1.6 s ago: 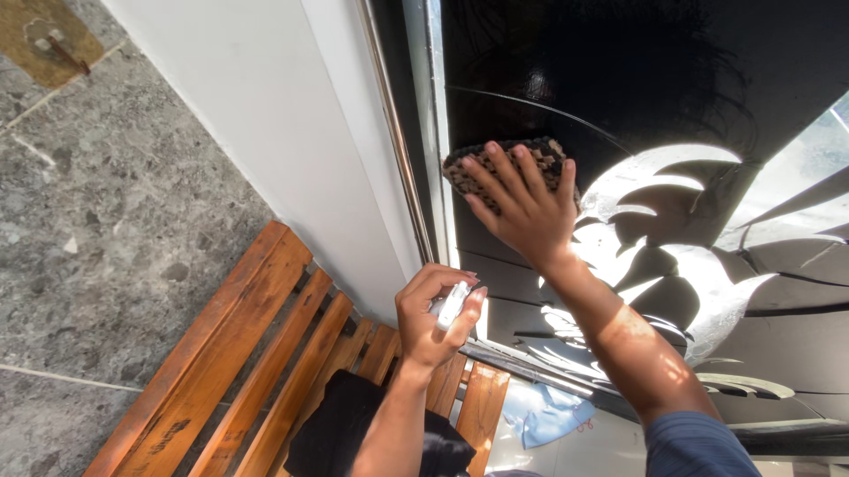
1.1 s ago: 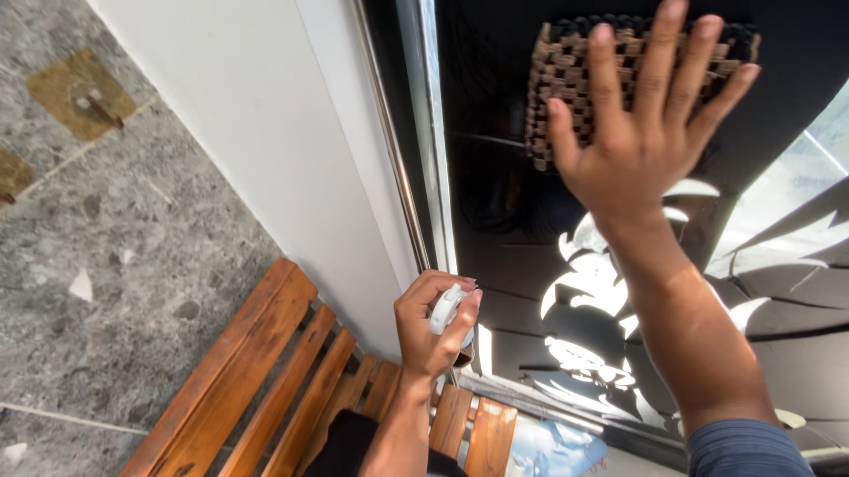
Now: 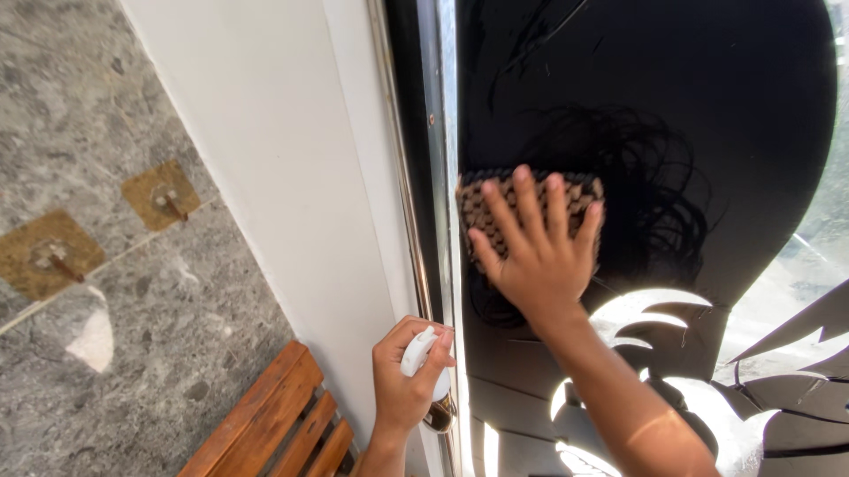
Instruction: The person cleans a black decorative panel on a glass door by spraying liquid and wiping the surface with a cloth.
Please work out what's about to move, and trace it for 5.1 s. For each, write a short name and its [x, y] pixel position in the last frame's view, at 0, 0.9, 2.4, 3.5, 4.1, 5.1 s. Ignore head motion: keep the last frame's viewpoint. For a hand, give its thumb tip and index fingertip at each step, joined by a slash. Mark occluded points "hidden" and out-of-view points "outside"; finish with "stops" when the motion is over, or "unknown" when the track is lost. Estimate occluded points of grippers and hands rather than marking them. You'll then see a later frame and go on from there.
brown and black woven cloth: [531, 219] [521, 314] [507, 430] [491, 422] [493, 417] [517, 369]
spray bottle with white nozzle: [424, 363] [419, 459] [434, 460] [419, 452] [417, 475] [418, 466]
left hand: [448, 335]/[449, 338] [447, 453]/[441, 437] [458, 451]/[452, 444] [445, 450]/[438, 440] [448, 465]/[426, 464] [446, 461]/[431, 455]
right hand: [476, 226]/[493, 178] [474, 318]/[483, 285] [480, 441]/[485, 417] [460, 426]/[468, 407] [458, 420]/[464, 402] [472, 391]/[489, 354]

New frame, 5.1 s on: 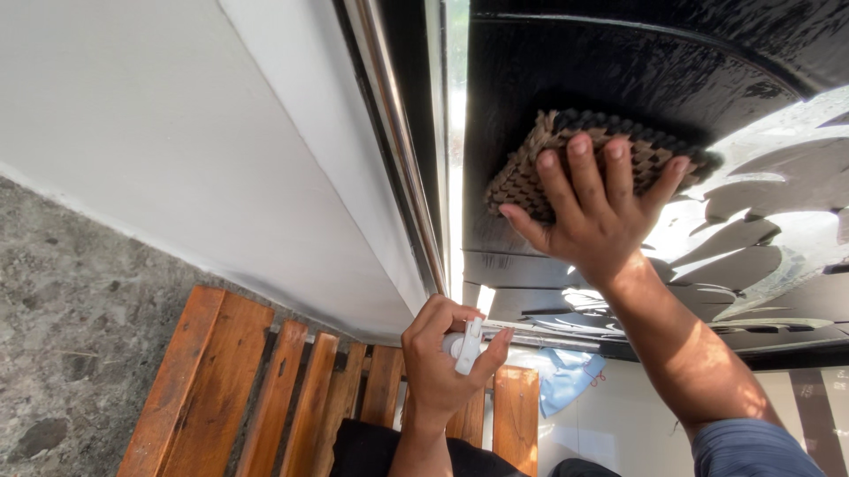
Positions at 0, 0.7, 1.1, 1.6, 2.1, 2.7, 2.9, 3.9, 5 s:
brown and black woven cloth: [594, 164] [577, 223] [546, 188] [516, 261] [554, 204] [593, 263] [648, 233] [816, 246] [764, 272]
spray bottle with white nozzle: [466, 347] [468, 350] [458, 354] [459, 355] [461, 352] [471, 355] [475, 351] [586, 395] [733, 462]
left hand: [507, 332]/[480, 326] [500, 323]/[471, 331] [487, 329]/[467, 329] [487, 327]/[469, 326] [489, 325]/[471, 324] [502, 332]/[484, 331] [505, 326]/[489, 327] [619, 373]/[606, 369] [784, 438]/[756, 424]
right hand: [512, 215]/[545, 153] [529, 244]/[531, 216] [487, 218]/[490, 177] [489, 276]/[474, 261] [516, 222]/[526, 191] [541, 284]/[565, 253] [556, 270]/[621, 225] [687, 273]/[784, 232] [710, 279]/[754, 255]

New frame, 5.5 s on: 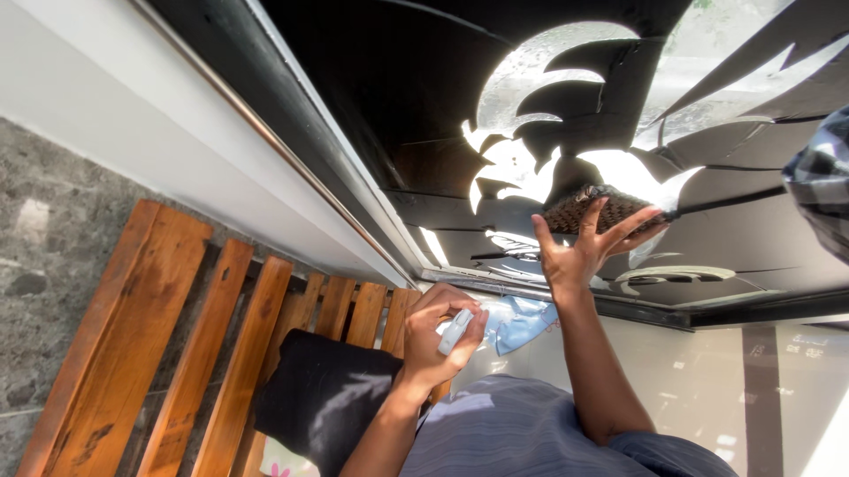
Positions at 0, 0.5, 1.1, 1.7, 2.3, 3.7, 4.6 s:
brown and black woven cloth: [602, 215] [518, 212] [451, 222] [390, 208] [482, 212] [456, 210] [518, 205]
spray bottle with white nozzle: [454, 331] [439, 321] [353, 263] [344, 276] [417, 279] [409, 268] [409, 264]
left hand: [483, 316]/[477, 311] [470, 315]/[460, 307] [373, 250]/[368, 252] [364, 262]/[361, 262] [437, 265]/[430, 263] [418, 248]/[410, 252] [433, 244]/[415, 256]
right hand: [537, 220]/[597, 201] [475, 229]/[478, 211] [426, 237]/[418, 220] [368, 228]/[358, 211] [453, 227]/[450, 213] [454, 238]/[428, 229] [494, 228]/[486, 207]

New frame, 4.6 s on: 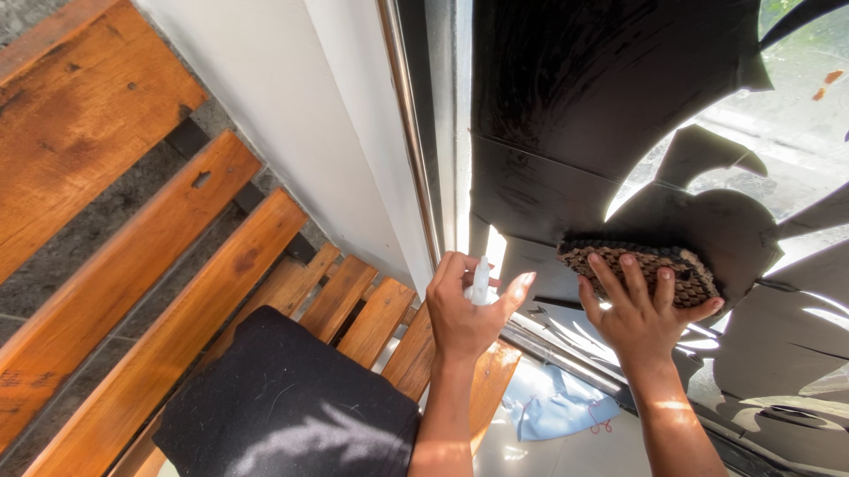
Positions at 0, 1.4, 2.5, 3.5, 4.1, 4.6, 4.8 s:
brown and black woven cloth: [639, 272] [649, 271] [644, 273] [616, 272] [526, 227] [770, 307] [786, 282]
spray bottle with white nozzle: [479, 285] [495, 301] [497, 297] [484, 300] [487, 308] [507, 319] [521, 326]
left hand: [530, 275]/[490, 278] [540, 290]/[491, 305] [543, 297]/[506, 304] [514, 282]/[495, 293] [517, 289]/[497, 298] [540, 309]/[525, 307] [550, 322]/[535, 320]
right hand: [585, 284]/[597, 254] [589, 284]/[602, 253] [587, 287]/[601, 258] [551, 282]/[555, 259] [500, 252]/[475, 228] [655, 295]/[702, 279] [653, 266]/[708, 241]

